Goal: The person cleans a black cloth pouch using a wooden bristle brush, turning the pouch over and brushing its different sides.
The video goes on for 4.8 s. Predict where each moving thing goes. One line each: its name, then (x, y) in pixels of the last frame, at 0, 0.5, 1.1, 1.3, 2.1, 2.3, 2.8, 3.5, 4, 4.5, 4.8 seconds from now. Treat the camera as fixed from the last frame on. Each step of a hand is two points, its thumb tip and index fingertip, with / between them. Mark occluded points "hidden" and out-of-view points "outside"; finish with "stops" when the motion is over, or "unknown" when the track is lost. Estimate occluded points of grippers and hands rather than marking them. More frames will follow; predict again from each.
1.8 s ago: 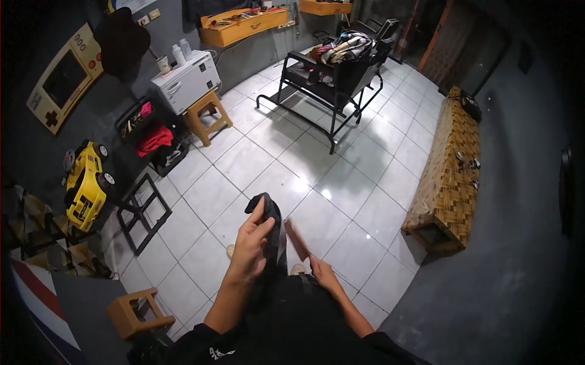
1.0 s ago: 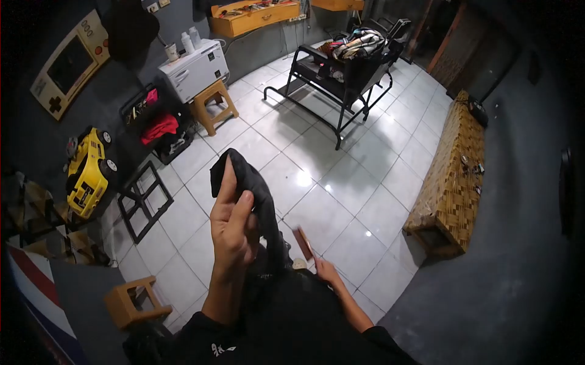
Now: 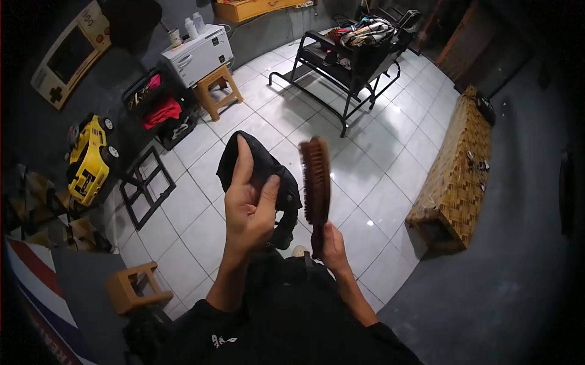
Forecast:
black cloth pouch: (268, 178) (274, 174) (296, 177) (299, 179) (294, 181) (289, 177) (296, 187) (318, 213) (326, 217) (311, 218) (315, 218)
wooden bristle brush: (316, 192) (312, 247) (321, 220) (313, 250) (313, 252) (321, 219) (315, 240) (325, 203) (339, 206) (318, 266) (331, 209)
left hand: (277, 180)/(249, 138) (286, 178)/(244, 134) (307, 186)/(260, 141) (309, 182)/(261, 138) (311, 190)/(245, 153) (307, 186)/(243, 147) (305, 202)/(246, 150) (314, 186)/(310, 158) (329, 193)/(328, 167) (300, 182)/(311, 170) (324, 201)/(331, 185)
right hand: (329, 222)/(313, 233) (319, 254)/(321, 256) (325, 238)/(323, 243) (322, 255)/(324, 260) (320, 259)/(320, 262) (328, 239)/(324, 245) (321, 248)/(323, 255) (333, 231)/(327, 232) (348, 230)/(332, 242) (325, 265)/(325, 273) (342, 237)/(326, 248)

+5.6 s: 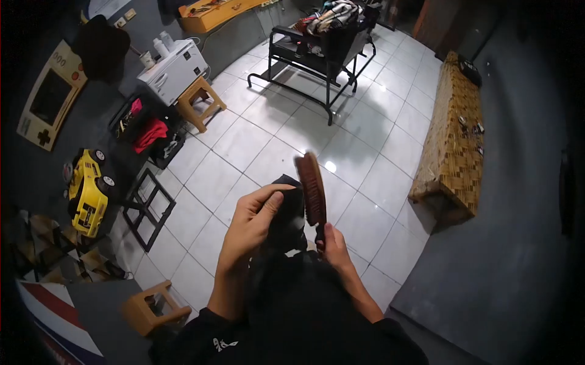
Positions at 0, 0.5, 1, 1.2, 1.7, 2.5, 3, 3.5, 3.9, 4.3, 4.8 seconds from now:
black cloth pouch: (287, 217) (265, 203) (260, 208) (260, 204) (260, 222) (261, 235) (235, 244) (179, 238) (157, 235) (129, 227) (125, 222)
wooden bristle brush: (314, 196) (318, 250) (278, 192) (305, 224) (282, 198) (277, 195) (314, 249) (239, 216) (272, 207) (224, 212) (200, 207)
left hand: (278, 192)/(291, 193) (226, 171)/(240, 177) (232, 174)/(246, 185) (207, 172)/(221, 179) (238, 183)/(243, 202) (253, 208)/(231, 225) (160, 236)/(161, 248) (132, 237)/(138, 243) (127, 187)/(130, 216) (100, 177)/(111, 206) (109, 179)/(123, 189)
right hand: (328, 225)/(316, 233) (326, 252)/(330, 263) (305, 221)/(296, 228) (316, 238)/(320, 241) (307, 224)/(298, 233) (313, 216)/(309, 231) (325, 250)/(333, 252) (269, 222)/(275, 235) (286, 228)/(291, 236) (232, 238)/(240, 237) (206, 239)/(207, 251)

